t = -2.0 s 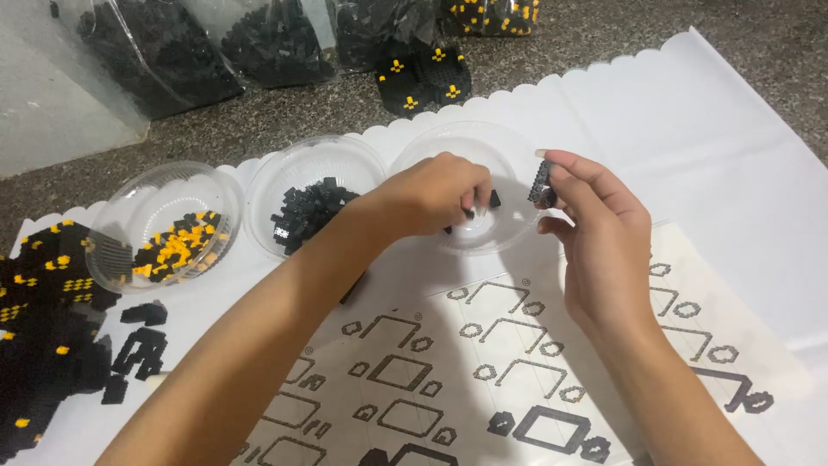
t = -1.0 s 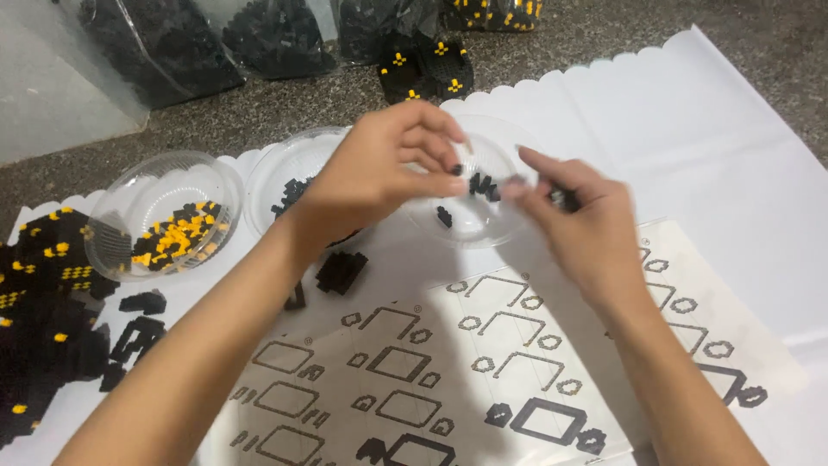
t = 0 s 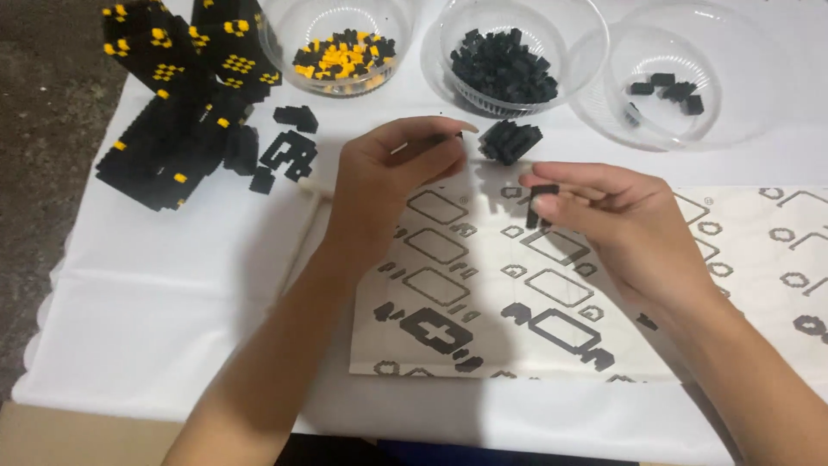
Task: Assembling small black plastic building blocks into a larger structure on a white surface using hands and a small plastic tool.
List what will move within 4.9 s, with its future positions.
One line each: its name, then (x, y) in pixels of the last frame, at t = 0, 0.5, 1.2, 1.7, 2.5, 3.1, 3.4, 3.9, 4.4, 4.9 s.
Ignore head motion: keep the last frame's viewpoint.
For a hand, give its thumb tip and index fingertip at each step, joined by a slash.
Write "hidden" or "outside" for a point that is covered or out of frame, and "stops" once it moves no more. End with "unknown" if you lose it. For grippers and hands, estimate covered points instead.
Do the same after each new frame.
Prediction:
small black brick: (458, 136) (487, 160) (508, 183) (513, 187) (514, 190) hidden hidden hidden hidden hidden
left hand: (459, 147)/(458, 130) (484, 175)/(488, 149) (502, 194)/(509, 164) (508, 200)/(511, 169) (508, 203)/(511, 174) (509, 209)/(513, 187) (513, 213)/(516, 192) (509, 214)/(514, 197) stops
right hand: (539, 207)/(533, 167) (551, 192)/(548, 186) (553, 199)/(543, 173) (549, 204)/(538, 179) (549, 207)/(541, 182) (544, 217)/(536, 189) stops

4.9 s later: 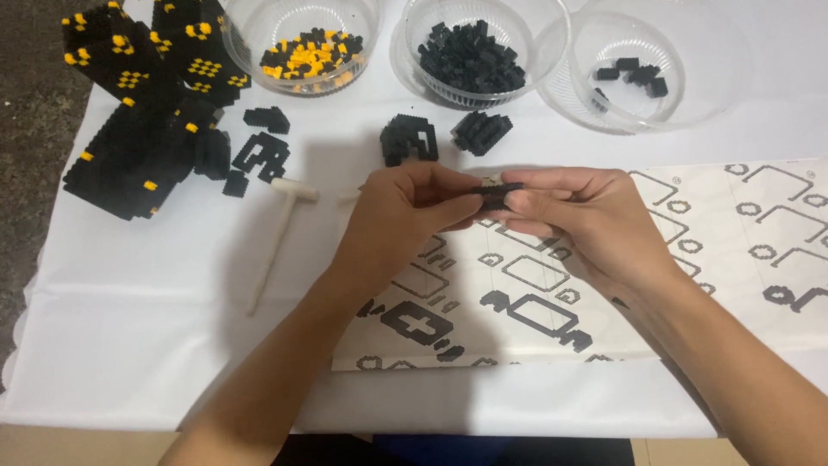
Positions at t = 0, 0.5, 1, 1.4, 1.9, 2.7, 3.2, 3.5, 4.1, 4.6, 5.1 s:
small black block frame assembly: (497, 195) (494, 195) (481, 215) stops
small white plastic mallet: (276, 239) (276, 239) (276, 237) (409, 244) (428, 204) (432, 233) (451, 222) (452, 222) (437, 211) (429, 233) (458, 227)
left hand: (477, 203)/(481, 189) (474, 205)/(478, 188) (266, 263)/(253, 214) (391, 279)/(393, 276) (400, 274)/(419, 205) (378, 301)/(429, 223) (383, 280)/(447, 213) (391, 284)/(448, 213) (384, 262)/(434, 204) (372, 290)/(424, 225) (396, 268)/(467, 209)
right hand: (512, 201)/(502, 177) (513, 202)/(499, 161) (482, 228)/(480, 195) (491, 226)/(483, 186) (494, 223)/(484, 181) (496, 224)/(484, 176) (505, 227)/(496, 134) (509, 225)/(495, 135) (505, 228)/(490, 147) stops

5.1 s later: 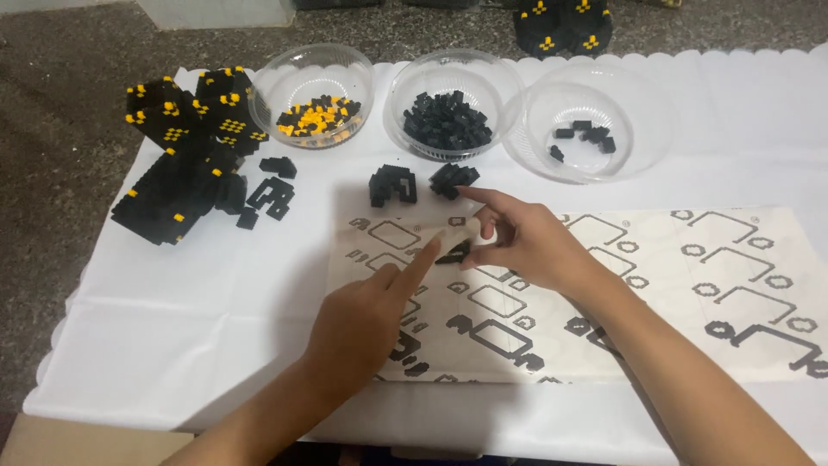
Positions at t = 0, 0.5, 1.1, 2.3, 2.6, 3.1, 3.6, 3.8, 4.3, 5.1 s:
small black block frame assembly: (454, 252) (454, 253) (483, 219) (213, 111) (235, 110) (249, 109) (267, 105) (327, 120) (380, 148) (420, 180)
small white plastic mallet: (424, 259) (424, 261) hidden (309, 260) stops
tiny black brick: hidden hidden hidden hidden hidden hidden hidden (476, 210) (497, 189) (473, 206)
left hand: (374, 294)/(431, 244) (392, 288)/(419, 249) (462, 217)/(453, 177) (231, 115)/(202, 77) (246, 118)/(232, 88) (260, 119)/(247, 93) (278, 110)/(274, 90) (340, 133)/(332, 104) (396, 162)/(384, 118) (433, 200)/(434, 162)
right hand: (469, 263)/(457, 191) (466, 264)/(460, 194) (497, 213)/(502, 144) (339, 95)/(338, 98) (316, 93)/(308, 88) (317, 93)/(318, 91) (424, 193)/(424, 198) (487, 212)/(480, 207) (506, 198)/(500, 190) (478, 215)/(469, 194)

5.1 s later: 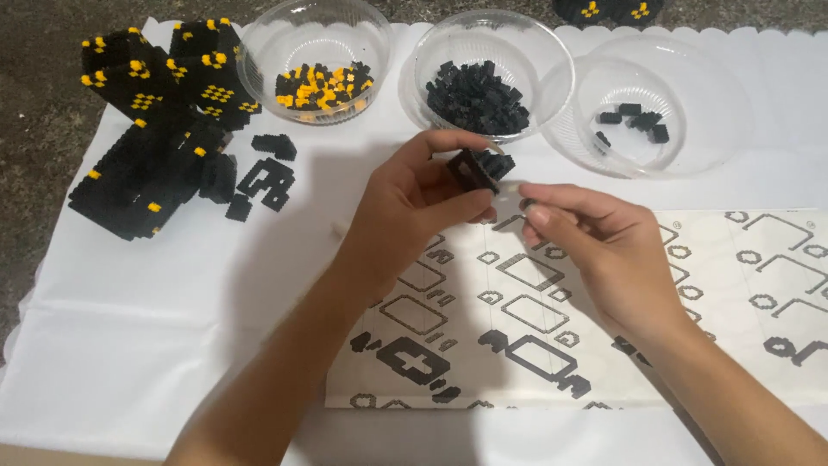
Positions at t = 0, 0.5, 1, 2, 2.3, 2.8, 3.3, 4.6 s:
small black block frame assembly: (471, 173) (496, 196) (499, 200) (492, 200) stops
tiny black brick: (527, 205) (515, 229) (518, 228) stops
left hand: (488, 200)/(490, 150) (507, 211)/(512, 171) (511, 216)/(512, 170) (505, 214)/(507, 180) stops
right hand: (534, 217)/(520, 190) (525, 228)/(527, 197) (532, 227)/(537, 201) (527, 233)/(534, 205) (528, 234)/(533, 205) (528, 234)/(535, 202) (529, 234)/(532, 204) (533, 233)/(536, 198)

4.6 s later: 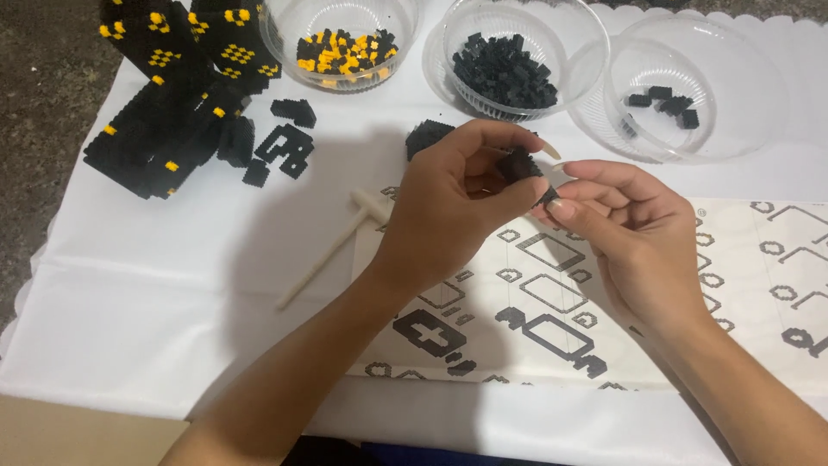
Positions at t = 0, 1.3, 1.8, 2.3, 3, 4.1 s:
small black block frame assembly: (525, 175) (525, 177) (523, 182) (511, 217) (501, 244) (505, 242)
small white plastic mallet: (326, 252) (326, 252) (326, 252) (328, 247) (331, 240) (449, 272)
left hand: (542, 186)/(541, 153) (542, 190)/(539, 158) (539, 194)/(536, 170) (521, 227)/(541, 188) (289, 284)/(299, 256) (420, 313)/(417, 289)
right hand: (562, 208)/(566, 172) (558, 213)/(564, 176) (557, 214)/(561, 179) (527, 234)/(521, 194) (521, 256)/(506, 225) (523, 253)/(510, 209)

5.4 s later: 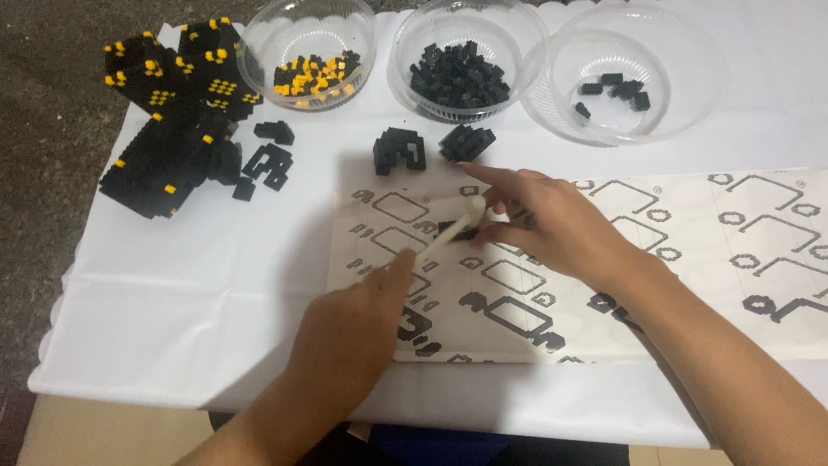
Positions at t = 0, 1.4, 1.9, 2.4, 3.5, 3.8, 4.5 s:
small black block frame assembly: (459, 230) (458, 226) (462, 216) (442, 167) (464, 189) (467, 192) (472, 192)
small white plastic mallet: (433, 246) (345, 222) (313, 235) (285, 245) stops
left hand: (383, 296)/(405, 252) (313, 281)/(320, 243) (430, 221)/(431, 160) (442, 183)/(449, 143) (454, 197)/(463, 169) (457, 198)/(464, 174) (461, 198)/(468, 176)
right hand: (477, 240)/(462, 166) (478, 233)/(454, 161) (488, 212)/(475, 139) (473, 214)/(465, 173) (465, 217)/(460, 215) (470, 217)/(466, 227) (481, 223)/(465, 220)

